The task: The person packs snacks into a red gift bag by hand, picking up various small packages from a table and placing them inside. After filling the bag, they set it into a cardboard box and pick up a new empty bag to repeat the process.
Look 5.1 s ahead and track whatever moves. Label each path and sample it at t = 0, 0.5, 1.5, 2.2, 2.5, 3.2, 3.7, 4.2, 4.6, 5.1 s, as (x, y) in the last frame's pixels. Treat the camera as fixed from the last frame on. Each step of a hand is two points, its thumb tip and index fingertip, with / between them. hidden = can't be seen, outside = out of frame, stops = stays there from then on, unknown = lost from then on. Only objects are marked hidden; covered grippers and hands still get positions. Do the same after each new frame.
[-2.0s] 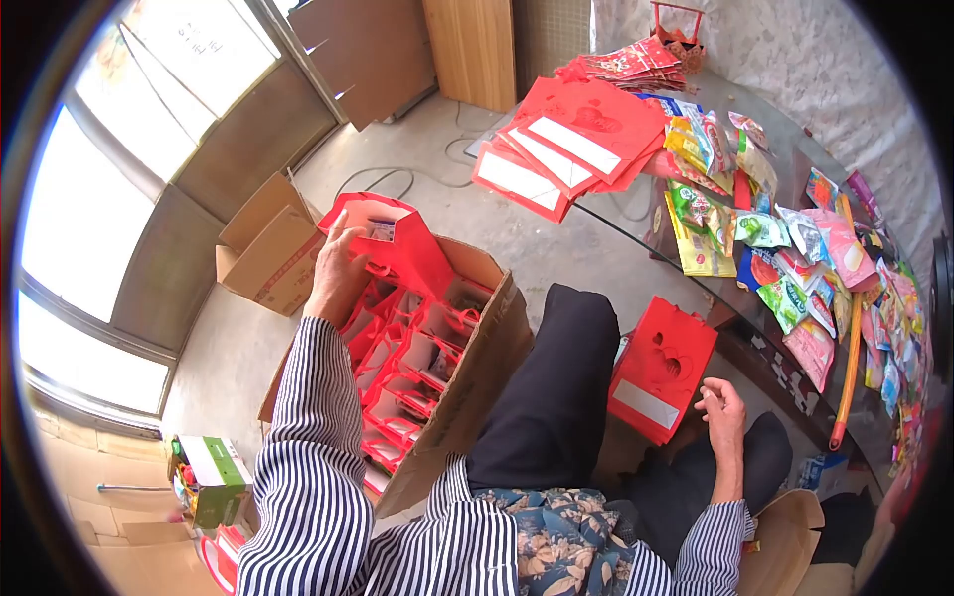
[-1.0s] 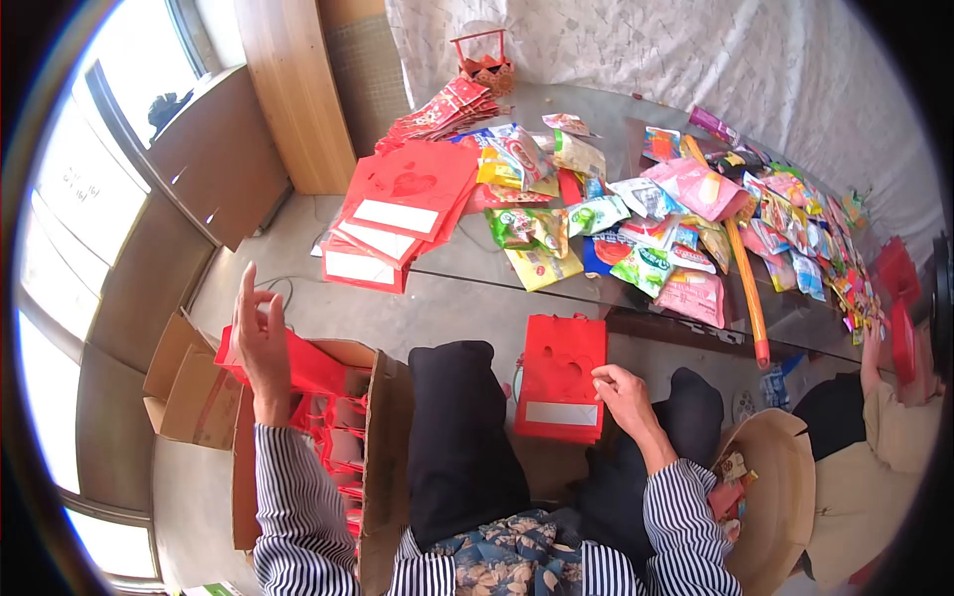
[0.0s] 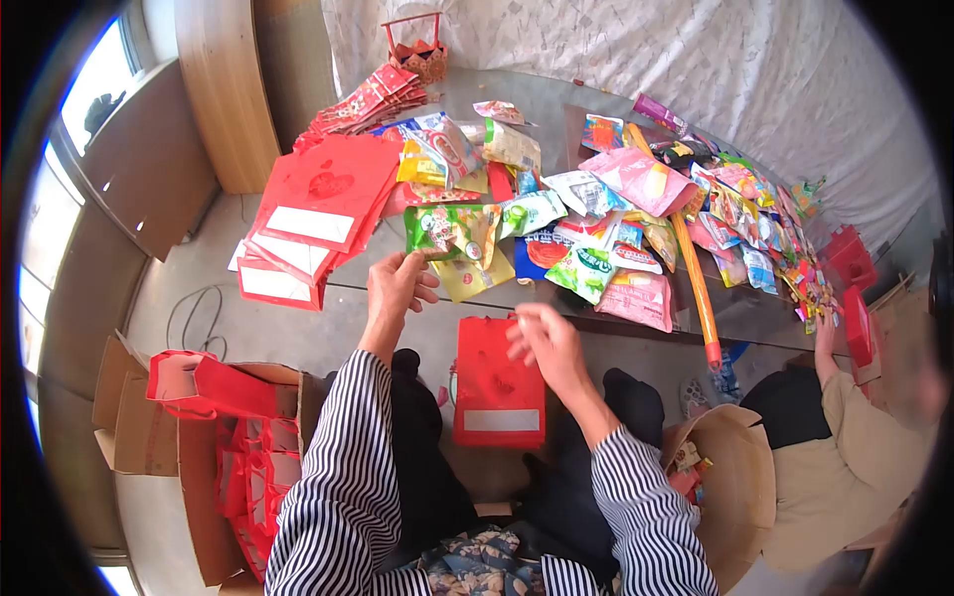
left hand: (419, 253)/(426, 266) (412, 256)/(423, 262) (306, 270)/(352, 300) (462, 306)/(452, 342) (534, 377)/(506, 379) (548, 408)/(509, 401) (554, 401)/(518, 397) (555, 400)/(517, 396) (555, 395)/(519, 391) (558, 389)/(524, 391)
right hand: (523, 320)/(516, 312) (486, 270)/(481, 280) (540, 357)/(532, 362) (520, 363)/(514, 368) (508, 371)/(507, 367) (502, 413)/(497, 368) (505, 395)/(504, 369) (506, 395)/(509, 372) (507, 384)/(508, 363) (517, 385)/(520, 362)

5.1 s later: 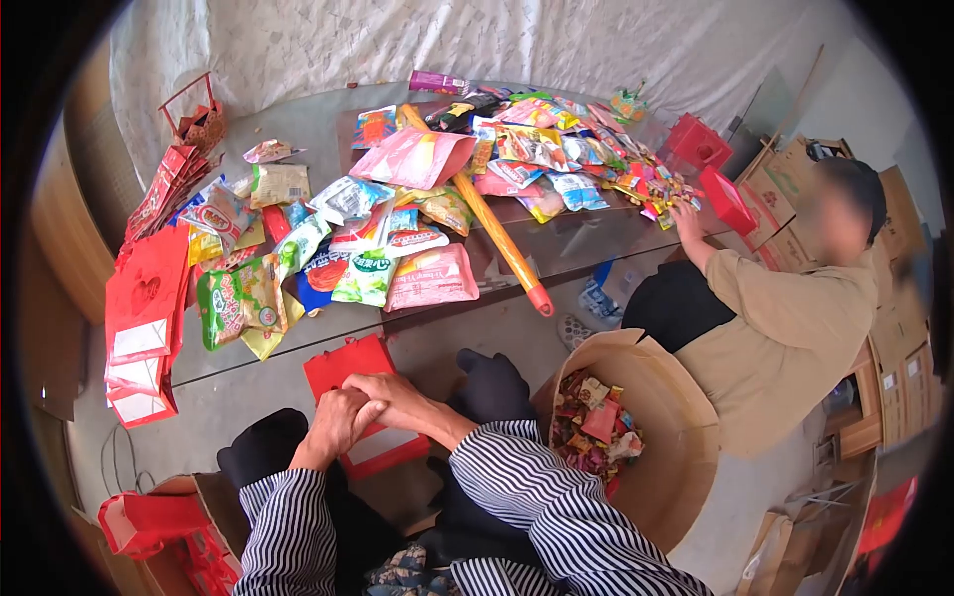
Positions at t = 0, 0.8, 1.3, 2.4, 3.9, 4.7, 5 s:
left hand: (383, 402)/(364, 414) (379, 407)/(360, 415) (329, 415)/(312, 421) (344, 408)/(331, 408) (343, 409)/(328, 413) (344, 413)/(331, 411) (321, 386)/(311, 387)
right hand: (357, 411)/(349, 388) (377, 372)/(396, 376) (358, 389)/(379, 390) (347, 396)/(367, 396) unknown

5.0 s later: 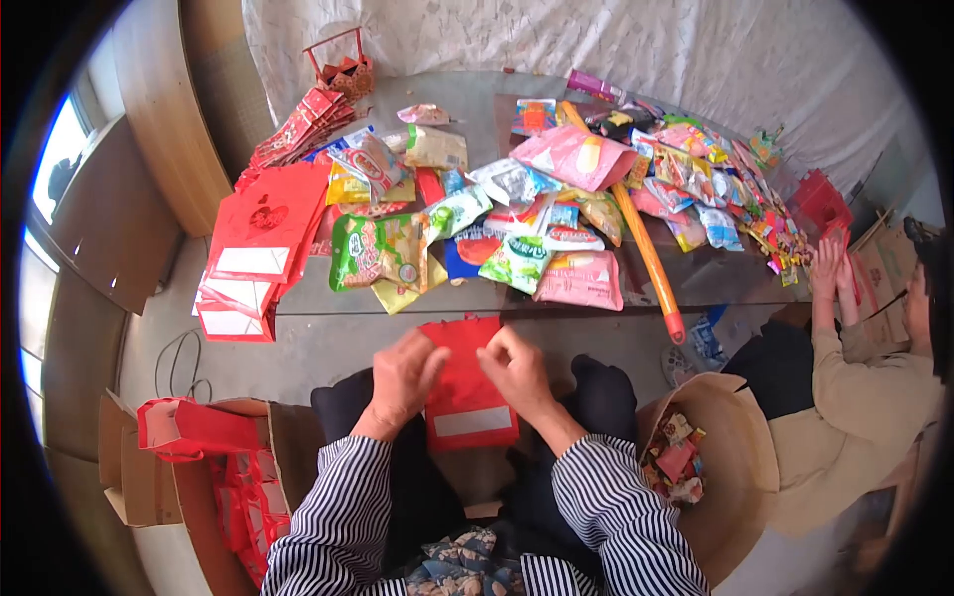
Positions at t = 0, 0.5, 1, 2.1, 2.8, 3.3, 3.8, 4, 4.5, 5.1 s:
left hand: (450, 354)/(439, 353) (478, 386)/(457, 388) (477, 411)/(461, 408) (308, 325)/(340, 364) (124, 387)/(146, 391) (101, 382)/(128, 391) (143, 329)/(168, 369) (240, 325)/(260, 366) (323, 319)/(341, 369) (317, 322)/(333, 370)
right hand: (479, 353)/(497, 355) (465, 390)/(480, 384) (463, 408)/(473, 398) (441, 416)/(454, 409) (438, 414)/(454, 408) (447, 413)/(454, 409) (448, 407)/(451, 405) (443, 409)/(444, 408) (451, 418)/(462, 413) (657, 387)/(652, 397)

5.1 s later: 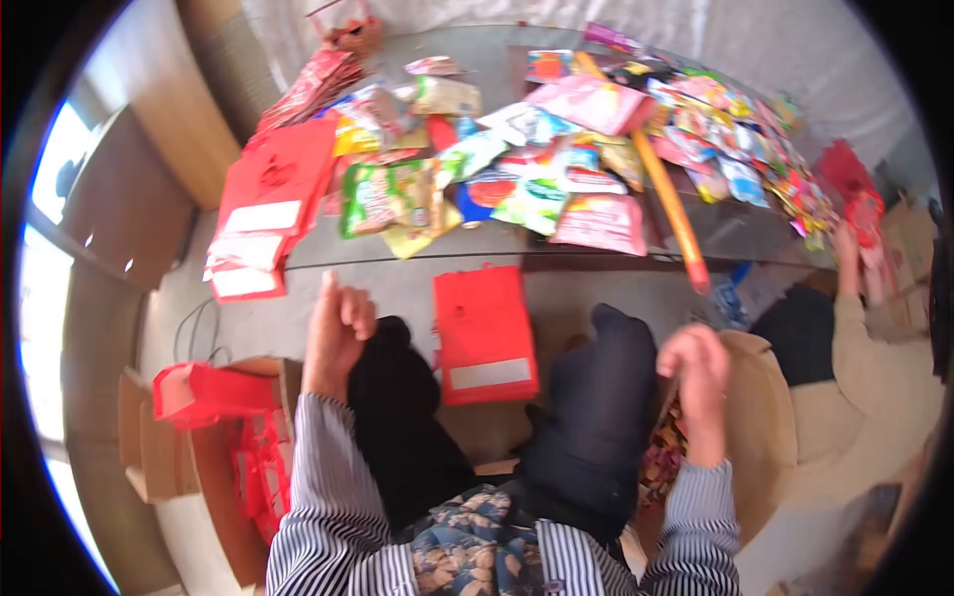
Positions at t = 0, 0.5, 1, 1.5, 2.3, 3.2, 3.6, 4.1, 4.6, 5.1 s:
red gift bag: (484, 335) (484, 335) (484, 335) (485, 337) (483, 330) (476, 339) (471, 341) (459, 351) (443, 356) (517, 366)
left hand: (325, 270)/(343, 318) (337, 264)/(345, 307) (462, 298)/(460, 308) (459, 287)/(453, 270) (449, 270)/(450, 273) (438, 353)/(440, 348) (452, 389)/(451, 383) (455, 386)/(450, 375) (473, 394)/(469, 387) (509, 475)/(512, 460)
right hand: (680, 337)/(675, 348) (716, 413)/(713, 412) (661, 340)/(647, 339) (535, 335)/(536, 335) (533, 341)/(537, 341) (522, 361)/(520, 350) (510, 358)/(515, 352) (506, 362)/(510, 361) (482, 386)/(480, 378) (505, 352)/(495, 335)

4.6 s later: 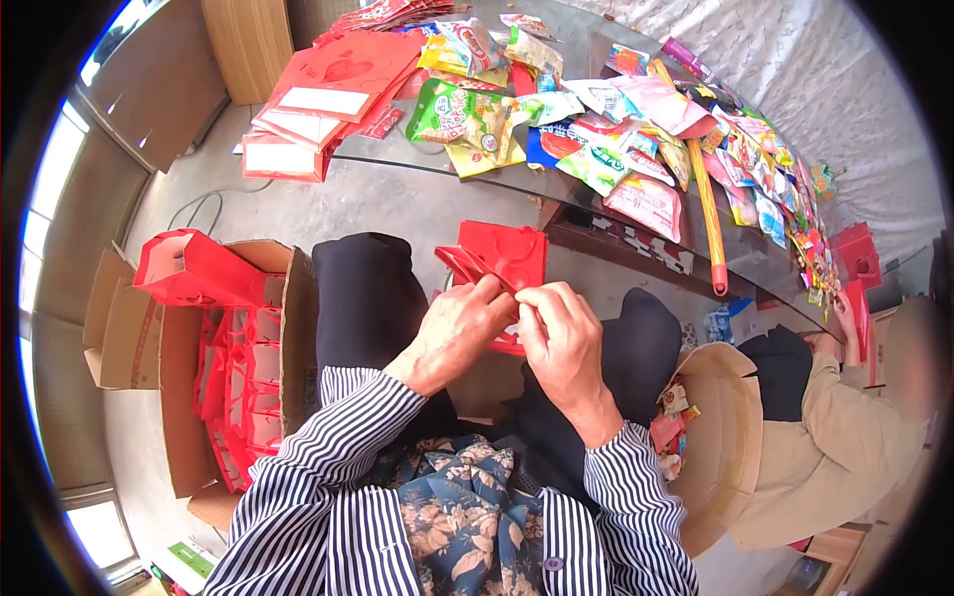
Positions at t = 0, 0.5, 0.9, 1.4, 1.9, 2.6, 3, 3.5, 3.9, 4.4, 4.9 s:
red gift bag: (477, 279) (544, 309) (541, 300) (537, 318) (536, 333) (530, 330) (519, 277) (503, 295) stops
white and blue snack pouch: (601, 98) (601, 98) (601, 98) (601, 98) (601, 98) (601, 98) (601, 98) (601, 98) (601, 98) (612, 74) (590, 139)
left hand: (502, 321)/(502, 311) (525, 410)/(532, 393) (528, 453)/(544, 439) (386, 205)/(447, 175) (393, 197)/(466, 206) (405, 195)/(451, 203) (466, 269)/(487, 243) (489, 302)/(485, 292) (484, 301)/(481, 291) (484, 289)/(480, 281) (481, 289)/(477, 283)
right hand: (526, 307)/(528, 297) (544, 287)/(538, 269) (539, 293)/(534, 278) (524, 296)/(523, 281) (501, 338)/(499, 322) (615, 375)/(615, 344) (553, 300)/(560, 310) (559, 270)/(557, 261) (614, 166)/(613, 142) (613, 107)/(618, 87) (650, 159)/(628, 142)

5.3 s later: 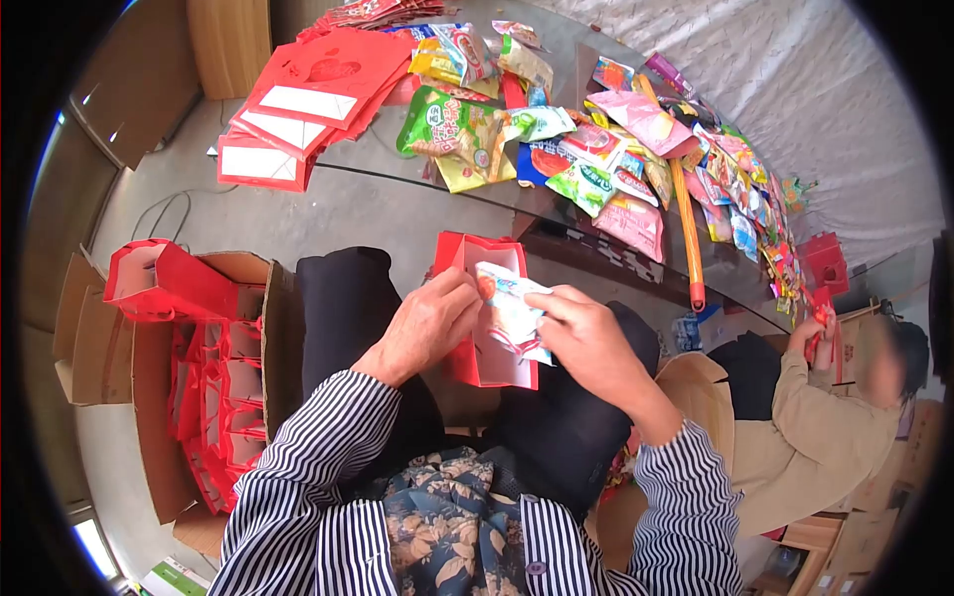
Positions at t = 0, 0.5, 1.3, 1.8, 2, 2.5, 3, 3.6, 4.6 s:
red gift bag: (484, 316) (491, 307) (494, 310) (499, 307) (502, 308) (497, 332) (493, 313) (508, 312) (500, 303)
white and blue snack pouch: (514, 310) (497, 326) (480, 342) stops
green and white snack pouch: (583, 186) (583, 186) (583, 186) (592, 169) (613, 159) (523, 257) (477, 298) stops
right hand: (544, 322)/(532, 300) (471, 336)/(468, 337) (580, 239)/(582, 222) (603, 189)/(611, 177) (642, 162)/(650, 156) (558, 272)/(564, 263) (509, 302)/(508, 287) (592, 300)/(598, 296) (604, 164)/(604, 149)

